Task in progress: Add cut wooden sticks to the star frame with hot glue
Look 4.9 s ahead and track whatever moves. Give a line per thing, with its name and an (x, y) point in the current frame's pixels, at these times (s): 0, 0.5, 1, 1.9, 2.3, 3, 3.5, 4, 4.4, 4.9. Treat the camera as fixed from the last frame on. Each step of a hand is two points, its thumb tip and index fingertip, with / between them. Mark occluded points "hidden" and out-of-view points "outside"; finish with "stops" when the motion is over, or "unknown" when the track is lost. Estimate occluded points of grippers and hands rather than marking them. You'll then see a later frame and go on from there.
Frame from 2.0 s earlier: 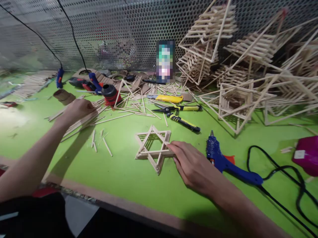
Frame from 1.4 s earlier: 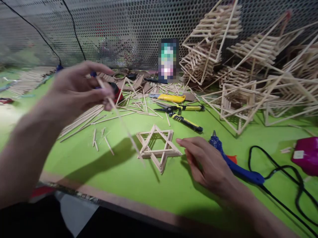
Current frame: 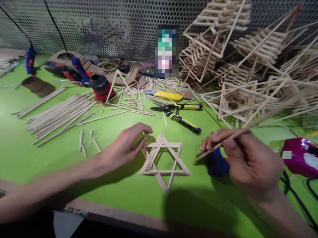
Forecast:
thin wooden stick: (243, 130) (175, 151) (173, 147) (175, 148) (174, 147) (174, 146) (176, 151) (161, 125) (133, 82) (189, 33)
yellow and black snips: (177, 114) (177, 114) (177, 114) (177, 114) (177, 114) (177, 114) (177, 114) (177, 114) (174, 109) (194, 96)
left hand: (146, 140)/(155, 135) (167, 188)/(171, 165) (172, 181)/(171, 155) (174, 181)/(170, 155) (174, 180)/(170, 155) (170, 166)/(173, 151) (167, 156)/(166, 163) (142, 134)/(135, 142) (122, 87)/(119, 100) (171, 52)/(157, 68)
right hand: (220, 140)/(209, 142) (182, 152)/(179, 152) (183, 148)/(178, 146) (184, 148)/(180, 147) (184, 148)/(179, 143) (184, 149)/(180, 149) (181, 156)/(177, 154) unknown

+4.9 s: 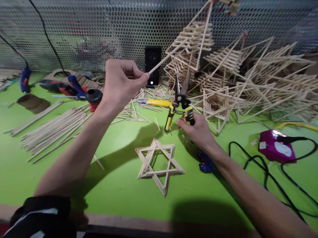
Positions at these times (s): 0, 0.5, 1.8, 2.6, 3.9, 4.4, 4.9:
thin wooden stick: (165, 59) (182, 68) (165, 100) hidden hidden (143, 134) (142, 148)
yellow and black snips: (180, 102) (177, 108) (171, 112) (168, 106) (205, 89) (163, 119) (168, 120)
left hand: (154, 72)/(144, 84) (164, 84)/(155, 92) (164, 99)/(157, 106) (160, 92)/(160, 100) (206, 74)/(195, 81) (147, 134)/(148, 137) (144, 149)/(145, 145)
right hand: (176, 119)/(182, 124) (171, 129)/(165, 119) (171, 132)/(162, 120) (160, 125)/(160, 122) (194, 98)/(187, 103) (167, 132)/(166, 110) (203, 140)/(200, 131)

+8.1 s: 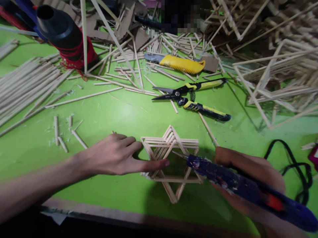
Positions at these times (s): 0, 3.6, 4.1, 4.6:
blue hot glue gun: (246, 188) hidden hidden (247, 167)
left hand: (137, 147)/(166, 158) (137, 146)/(159, 157) (136, 147)/(161, 159) (96, 158)/(148, 148)

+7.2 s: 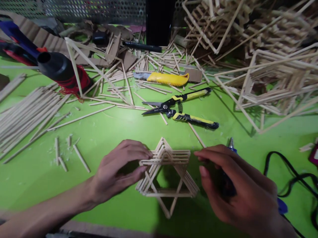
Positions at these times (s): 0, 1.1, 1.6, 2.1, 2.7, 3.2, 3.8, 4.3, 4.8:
thin wooden stick: hidden hidden hidden hidden hidden hidden (201, 228) (187, 152) (213, 142)
left hand: (149, 169)/(156, 159) (150, 168)/(155, 165) (138, 158)/(144, 154) (52, 108)/(48, 107) unknown
right hand: (201, 169)/(195, 158) (197, 165)/(188, 169) (208, 169)/(202, 159) (214, 173)/(208, 174) (216, 179)/(210, 178) (223, 178)/(216, 178) (243, 197)/(248, 181) (228, 178)/(221, 171) (259, 173)/(252, 169)

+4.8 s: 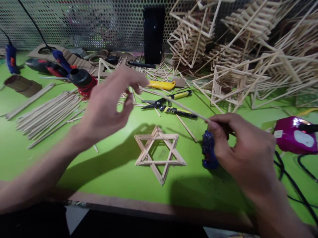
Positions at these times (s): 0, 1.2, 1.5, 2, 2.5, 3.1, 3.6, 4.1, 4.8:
thin wooden stick: (178, 104) (168, 146) (174, 149) (173, 150) (171, 149) (170, 149) (175, 150) (178, 154) (141, 93)
left hand: (133, 95)/(148, 85) (159, 194)/(170, 176) (157, 175)/(165, 156) (152, 181)/(163, 159) (150, 180)/(164, 159) (151, 180)/(165, 159) (168, 167)/(176, 155) (171, 153)/(165, 163) (122, 105)/(117, 113)
right hand: (209, 126)/(207, 125) (196, 149)/(191, 151) (192, 151)/(187, 151) (188, 153)/(185, 152) (184, 152)/(179, 149) (179, 151)/(176, 153) (187, 153)/(184, 157) (184, 157)/(181, 159) (169, 115)/(173, 112)

